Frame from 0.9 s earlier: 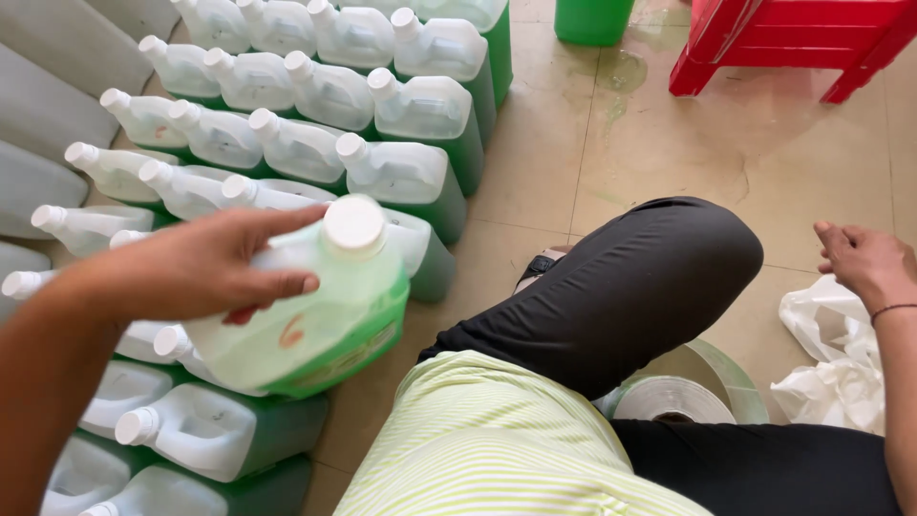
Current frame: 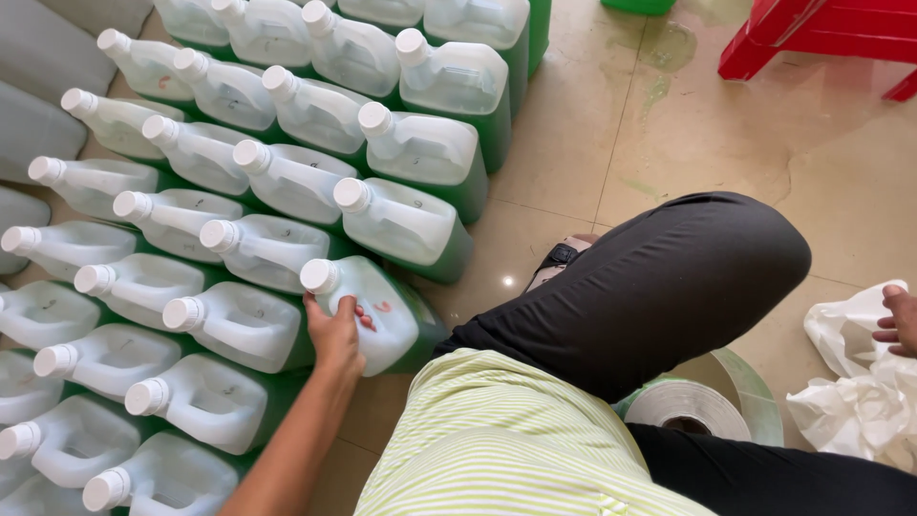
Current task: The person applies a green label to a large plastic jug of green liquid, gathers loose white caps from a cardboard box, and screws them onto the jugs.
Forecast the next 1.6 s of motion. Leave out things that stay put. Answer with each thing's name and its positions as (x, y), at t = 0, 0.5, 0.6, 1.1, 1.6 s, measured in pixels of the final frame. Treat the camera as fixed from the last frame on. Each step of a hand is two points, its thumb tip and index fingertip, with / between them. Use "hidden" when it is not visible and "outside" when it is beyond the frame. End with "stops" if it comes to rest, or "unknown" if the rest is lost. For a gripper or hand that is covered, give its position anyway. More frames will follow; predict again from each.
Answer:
large capped plastic jug of green liquid with a red mark: (375, 315) (380, 304) (381, 300) (442, 319) hidden
left hand: (354, 296)/(325, 276) (366, 291)/(310, 291) (367, 290)/(312, 290) (543, 79)/outside outside
right hand: (881, 278)/(884, 297) (850, 265)/(842, 280) (851, 262)/(841, 276) (871, 280)/(865, 297) (843, 356)/(836, 364)

